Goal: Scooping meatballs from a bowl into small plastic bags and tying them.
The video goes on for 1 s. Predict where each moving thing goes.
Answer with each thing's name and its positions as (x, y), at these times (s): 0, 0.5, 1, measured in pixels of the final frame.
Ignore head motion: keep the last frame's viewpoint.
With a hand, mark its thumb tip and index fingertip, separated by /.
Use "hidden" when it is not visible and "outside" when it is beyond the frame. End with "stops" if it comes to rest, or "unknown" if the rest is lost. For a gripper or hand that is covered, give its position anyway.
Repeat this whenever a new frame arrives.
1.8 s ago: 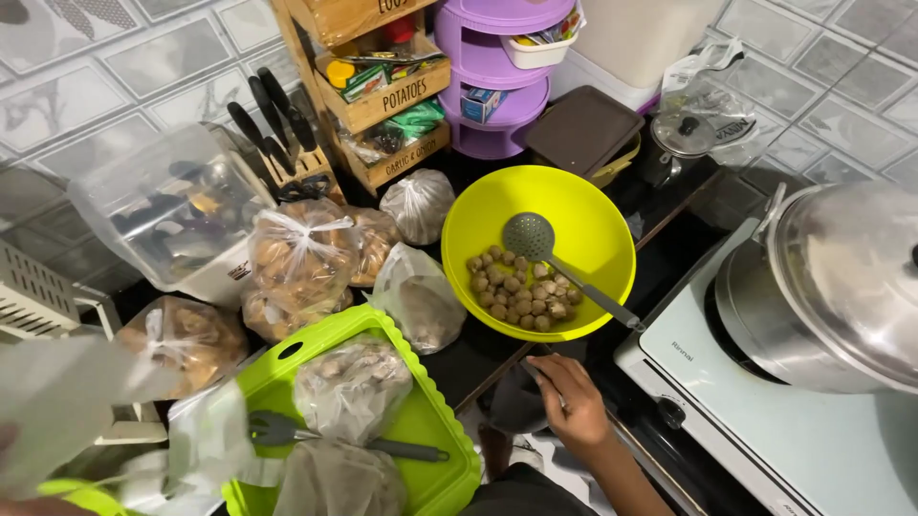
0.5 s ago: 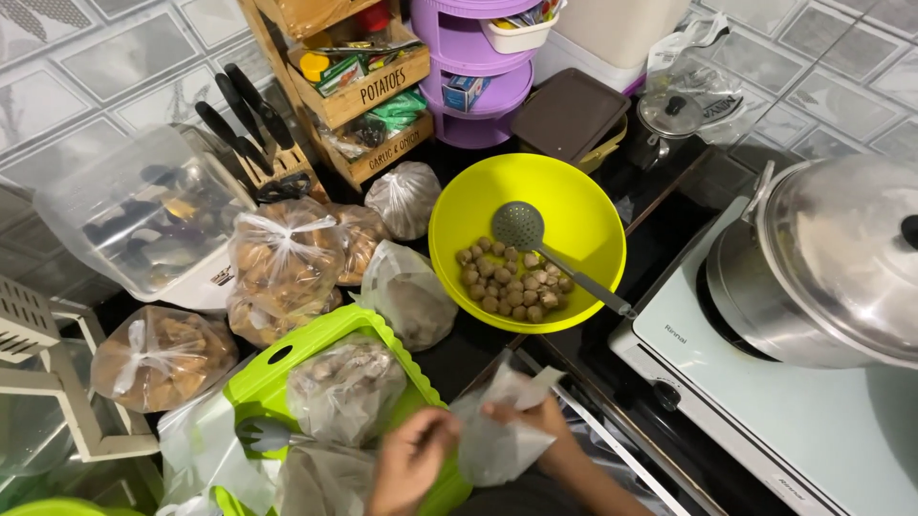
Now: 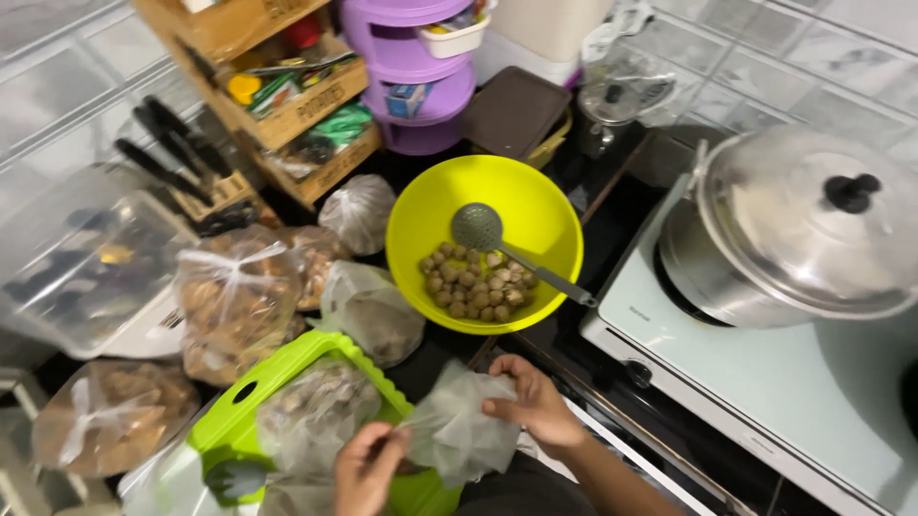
clear plastic bag: (462, 423) (495, 425) (483, 430)
left hand: (404, 435)/(402, 437) (426, 437)/(395, 379) (430, 416)/(429, 398)
right hand: (484, 405)/(492, 376) (509, 397)/(505, 348) (533, 403)/(507, 374)

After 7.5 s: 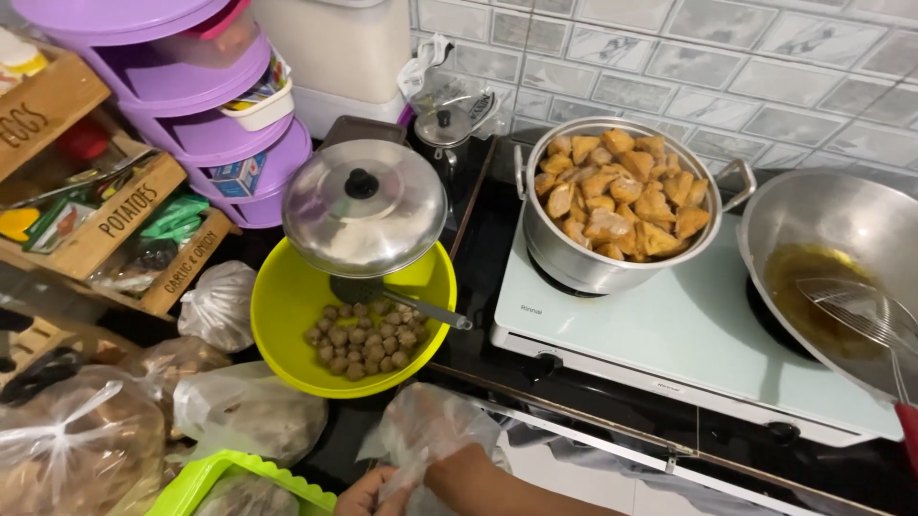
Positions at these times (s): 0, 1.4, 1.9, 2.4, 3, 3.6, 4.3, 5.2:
clear plastic bag: (430, 437) (372, 506) (365, 512) (363, 513) (360, 515) (349, 507) (332, 510) (323, 497)
gray slotted spoon: (394, 297) (376, 301) (345, 347) (363, 288) (364, 317) (357, 334) (341, 336) (390, 448)
right hand: (428, 499)/(411, 481) (415, 310)/(435, 303) (415, 334)/(421, 342) (458, 309)/(427, 294) (422, 336)/(426, 337) (410, 339)/(416, 346) (407, 345)/(416, 350) (502, 417)/(512, 440)

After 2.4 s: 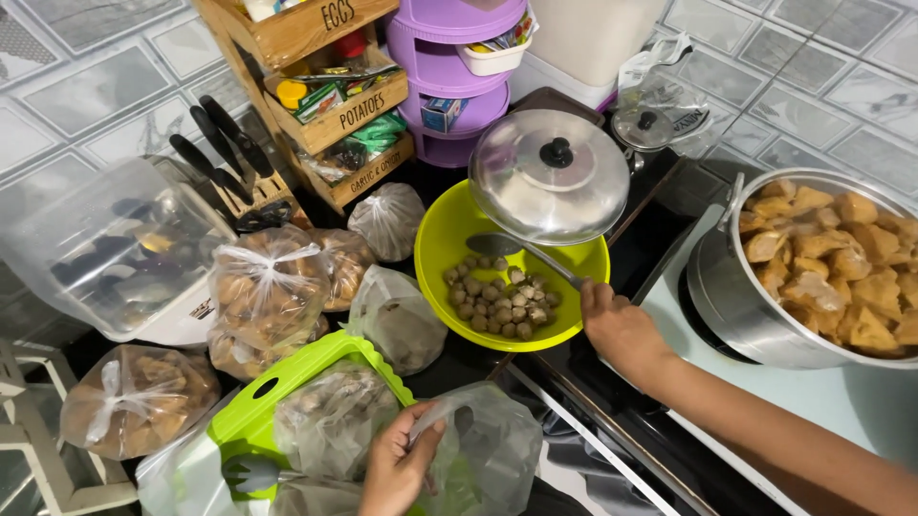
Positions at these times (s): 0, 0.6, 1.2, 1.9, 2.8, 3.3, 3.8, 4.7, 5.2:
clear plastic bag: (479, 447) (476, 448) (466, 436) (456, 431) (453, 416) (467, 372) (436, 384) stops
gray slotted spoon: (536, 252) (524, 278) (512, 291) (504, 287) (552, 404) (540, 364) (555, 268) (517, 284) (515, 288)
left hand: (439, 422)/(448, 412) (434, 422)/(444, 411) (413, 407)/(418, 405) (404, 403)/(408, 403) (406, 364)/(420, 372) (404, 352)/(429, 330) (371, 372)/(394, 346) stops
right hand: (617, 309)/(593, 282) (571, 319)/(570, 321) (556, 317)/(558, 326) (559, 321)/(562, 329) (674, 429)/(669, 456) (626, 442)/(614, 395) (639, 332)/(630, 306) (569, 318)/(572, 327) (568, 317)/(566, 327)

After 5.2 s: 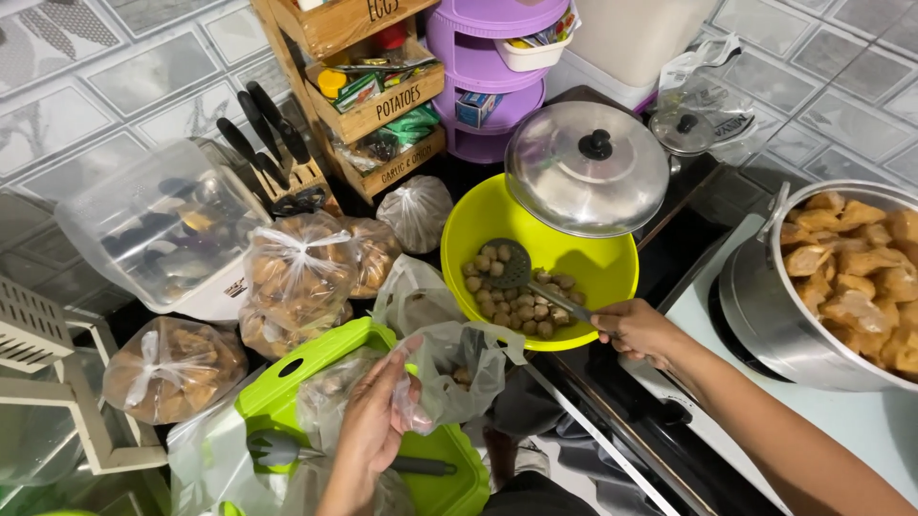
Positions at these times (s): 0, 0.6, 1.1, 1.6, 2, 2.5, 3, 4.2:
clear plastic bag: (458, 373) (461, 370) (442, 371) (439, 365) (436, 363) (436, 364) stops
gray slotted spoon: (539, 287) (555, 296) (546, 372) (529, 342) (568, 265) (545, 257) (530, 292) (507, 359)
left hand: (398, 360)/(416, 338) (397, 355)/(420, 330) (404, 348)/(422, 322) (382, 350)/(402, 324) (376, 356)/(394, 330) (376, 360)/(392, 332) (376, 359)/(394, 333) (387, 355)/(401, 330)
right hand: (592, 320)/(589, 330) (653, 349)/(635, 343) (670, 420)/(636, 408) (635, 449)/(612, 389) (643, 345)/(633, 318) (608, 320)/(594, 294) (586, 321)/(590, 336) (602, 443)/(583, 403)

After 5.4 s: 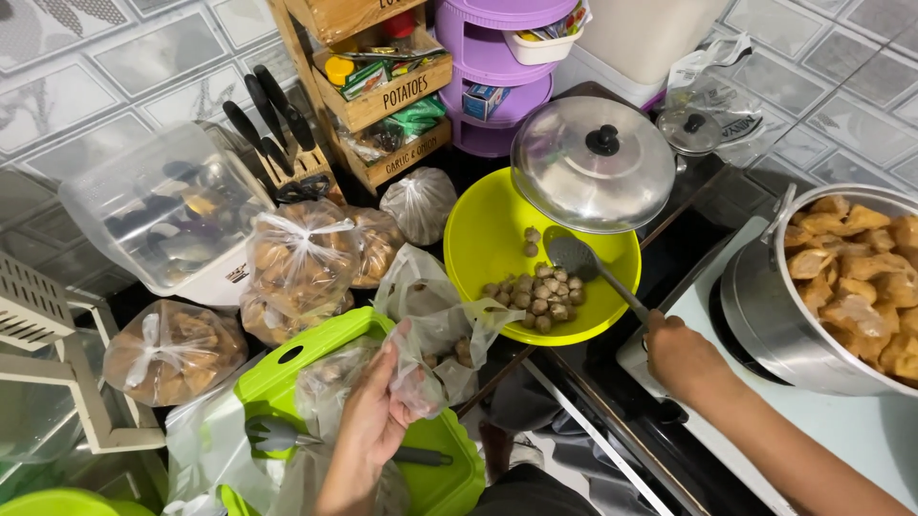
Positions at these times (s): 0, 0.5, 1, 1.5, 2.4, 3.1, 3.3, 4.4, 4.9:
gray slotted spoon: (602, 272) (559, 288) (565, 287) (553, 307) (530, 333) (567, 237) (565, 238) (550, 294) (554, 298)
right hand: (651, 340)/(655, 330) (609, 321)/(610, 334) (624, 324)/(624, 336) (680, 373)/(649, 353) (636, 427)/(611, 376) (647, 325)/(612, 278) (632, 322)/(607, 276) (607, 330)/(597, 324) (629, 337)/(615, 331)

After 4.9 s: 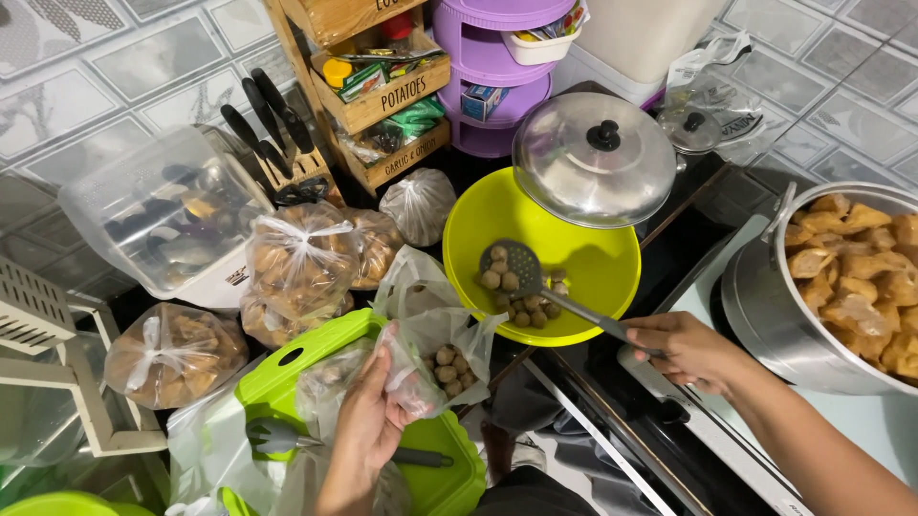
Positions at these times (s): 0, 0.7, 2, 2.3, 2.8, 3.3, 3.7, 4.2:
clear plastic bag: (439, 361) (434, 361) (441, 368) (440, 369) (439, 368) (440, 369) (442, 370) (440, 389)
gray slotted spoon: (554, 298) (511, 354) (550, 270) (532, 295) (526, 290) (532, 284) (546, 316) (529, 369)
left hand: (382, 352)/(396, 326) (383, 348)/(392, 323) (380, 360)/(392, 338) (380, 359)/(393, 337) (379, 358)/(392, 337) (383, 360)/(394, 335) (385, 359)/(396, 330) (396, 378)/(402, 347)
right hand: (629, 337)/(615, 330) (615, 435)/(592, 392) (605, 319)/(596, 304) (596, 328)/(583, 325) (583, 323)/(574, 318) (608, 327)/(595, 319) (676, 380)/(642, 359) (659, 420)/(627, 398)

